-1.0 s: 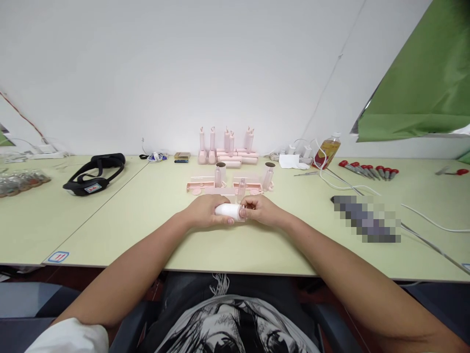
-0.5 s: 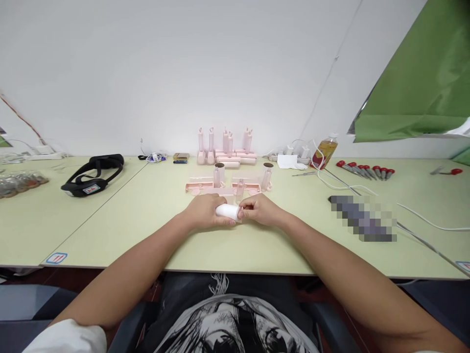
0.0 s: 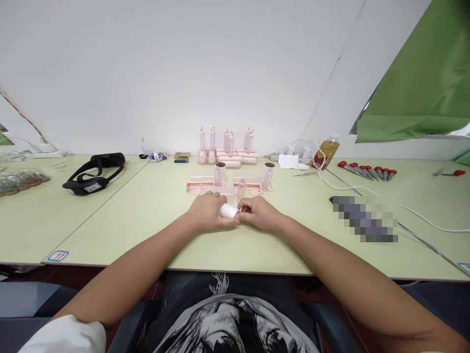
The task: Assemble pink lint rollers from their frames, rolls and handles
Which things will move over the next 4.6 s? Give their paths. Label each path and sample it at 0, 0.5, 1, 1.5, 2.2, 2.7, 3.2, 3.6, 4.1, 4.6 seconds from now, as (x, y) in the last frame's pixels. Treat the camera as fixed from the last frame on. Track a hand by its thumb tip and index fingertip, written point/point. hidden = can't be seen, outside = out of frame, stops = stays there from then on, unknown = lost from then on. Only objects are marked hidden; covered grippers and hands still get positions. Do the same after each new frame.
right hand: (235, 218)/(239, 215) (235, 219)/(240, 218) (234, 219)/(243, 220) (234, 220)/(243, 221) (234, 218)/(245, 222) (233, 215)/(244, 216) (233, 213)/(245, 214) (232, 208)/(242, 212) (232, 199)/(241, 209) (234, 197)/(244, 207)

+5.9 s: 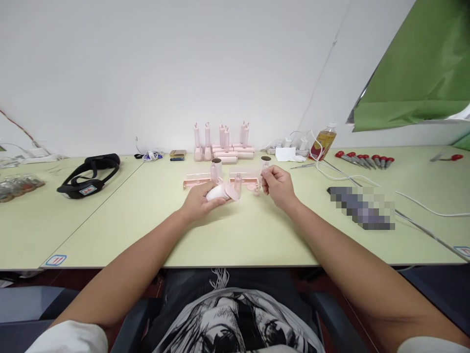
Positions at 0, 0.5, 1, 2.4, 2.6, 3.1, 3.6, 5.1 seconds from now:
pink lint roller frame with white roll: (220, 193) (195, 180) (198, 181) (206, 189) (206, 190) (209, 193) (210, 194) (219, 184)
clear pink handle tube: (237, 185) (237, 185) (237, 185) (237, 185) (233, 191) (224, 197) stops
left hand: (225, 199)/(221, 193) (195, 169)/(195, 172) (197, 172)/(198, 175) (209, 182)/(209, 177) (210, 183)/(210, 178) (213, 186)/(212, 182) (214, 188)/(213, 184) (227, 207)/(231, 192)
right hand: (260, 170)/(265, 180) (258, 175)/(260, 178) (257, 189)/(254, 184) (236, 190)/(235, 182) (235, 199)/(231, 192) (233, 207)/(227, 199) (232, 206)/(224, 197) (229, 205)/(231, 196)

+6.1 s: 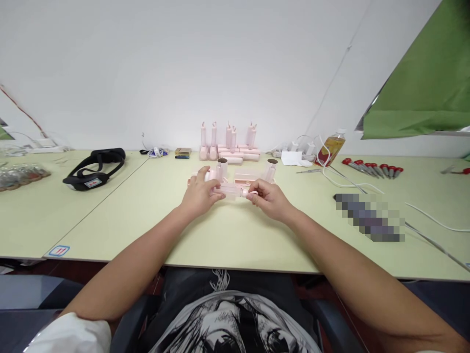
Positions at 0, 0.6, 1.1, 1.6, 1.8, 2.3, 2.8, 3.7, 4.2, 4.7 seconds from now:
pink lint roller frame with white roll: (211, 177) (209, 180) (201, 191) (191, 201) (189, 203) (190, 204) (189, 197) (201, 182) (232, 185) (244, 171)
clear pink handle tube: (231, 190) (226, 196) (224, 200) hidden hidden hidden hidden (224, 190) (243, 195) (251, 189)
pink handle cap with loop: (245, 192) (237, 199) (235, 204) (231, 210) (230, 211) (230, 212) (232, 205) (243, 196) hidden hidden
left hand: (221, 196)/(219, 189) (215, 194)/(216, 192) (213, 199)/(211, 197) (226, 209)/(225, 210) (229, 213)/(225, 212) (226, 214)/(225, 214) (229, 202)/(227, 204) (210, 174)/(207, 173) (212, 169)/(221, 175) (220, 202)/(223, 187)
right hand: (248, 194)/(251, 195) (240, 203)/(242, 204) (238, 206)/(240, 207) (235, 212)/(235, 213) (234, 214)/(235, 214) (233, 215)/(234, 215) (232, 203)/(235, 203) (246, 198)/(241, 193) (242, 201)/(243, 197) (248, 190)/(251, 190)

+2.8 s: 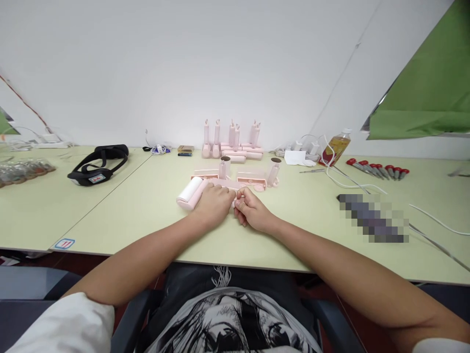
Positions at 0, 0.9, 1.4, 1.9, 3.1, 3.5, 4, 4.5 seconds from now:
pink lint roller frame with white roll: (192, 194) (204, 179) (235, 182) (248, 168) (231, 185) (232, 185) (232, 185) (232, 180)
clear pink handle tube: hidden (227, 188) (246, 193) (254, 187) (245, 193) (246, 192) stops
pink handle cap with loop: (235, 203) (245, 194) hidden hidden hidden hidden hidden hidden
translucent pink roller cover: (224, 182) hidden hidden (230, 192) (220, 171) (224, 176) (230, 181) (230, 177)
left hand: (232, 200)/(230, 201) (213, 171)/(211, 170) (216, 167)/(225, 172) (223, 200)/(226, 185) (218, 179)/(214, 168) (220, 185)/(219, 172) (229, 193)/(227, 180) (229, 193)/(225, 173)
right hand: (235, 200)/(238, 201) (249, 196)/(244, 191) (245, 199)/(245, 195) (251, 188)/(254, 188) (245, 199)/(244, 194) (245, 199)/(244, 194) (243, 200)/(240, 195) (243, 198)/(244, 192)

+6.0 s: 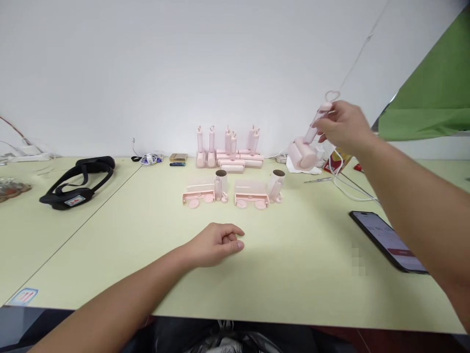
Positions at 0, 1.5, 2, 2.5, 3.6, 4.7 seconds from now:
pink lint roller frame with white roll: (303, 152) (273, 155) (266, 150) stops
clear pink handle tube: (314, 127) (277, 142) stops
pink handle cap with loop: (328, 102) (281, 132) stops
translucent pink roller cover: (299, 156) (270, 162) stops
left hand: (244, 244)/(244, 240) (238, 246)/(242, 243) (238, 247)/(242, 245) (238, 246)/(242, 245) (238, 246)/(243, 245) (215, 136)/(216, 127)
right hand: (314, 124)/(314, 119) (276, 147)/(280, 142) (275, 204)/(272, 211) (272, 207)/(267, 213) (263, 209)/(263, 215) (273, 152)/(270, 153)

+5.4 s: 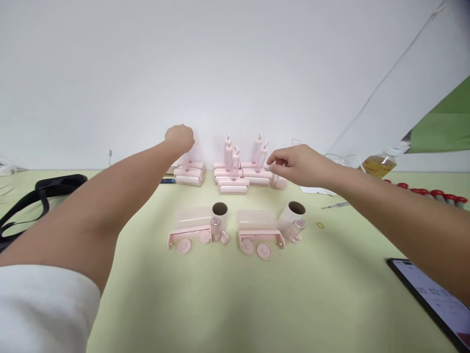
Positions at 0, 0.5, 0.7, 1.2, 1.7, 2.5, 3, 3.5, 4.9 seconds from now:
assembled pink lint roller: (234, 177) (234, 177) (233, 178) (234, 177) (197, 179) (185, 180) (183, 179) (160, 183) (160, 183)
assembled pink lint roller: (228, 169) (228, 169) (228, 169) (228, 169) (228, 169) (222, 174) (216, 172) (167, 182) (171, 193)
assembled pink lint roller: (227, 162) (227, 162) (227, 162) (227, 162) (227, 162) (223, 164) (216, 162) (167, 179) (204, 170)
left hand: (193, 143)/(188, 142) (195, 146)/(192, 143) (200, 149)/(198, 147) (190, 141)/(189, 137) (177, 138)/(175, 127) (187, 172)/(182, 174) (183, 170)/(178, 169) (173, 156)/(172, 157) (173, 190)/(170, 180)
right hand: (272, 169)/(270, 170) (239, 158)/(237, 146) (235, 162)/(234, 146) (239, 161)/(231, 152) (196, 160)/(190, 152) (222, 150)/(222, 146) (217, 143)/(218, 139) (166, 141)/(164, 133) (225, 149)/(224, 134)

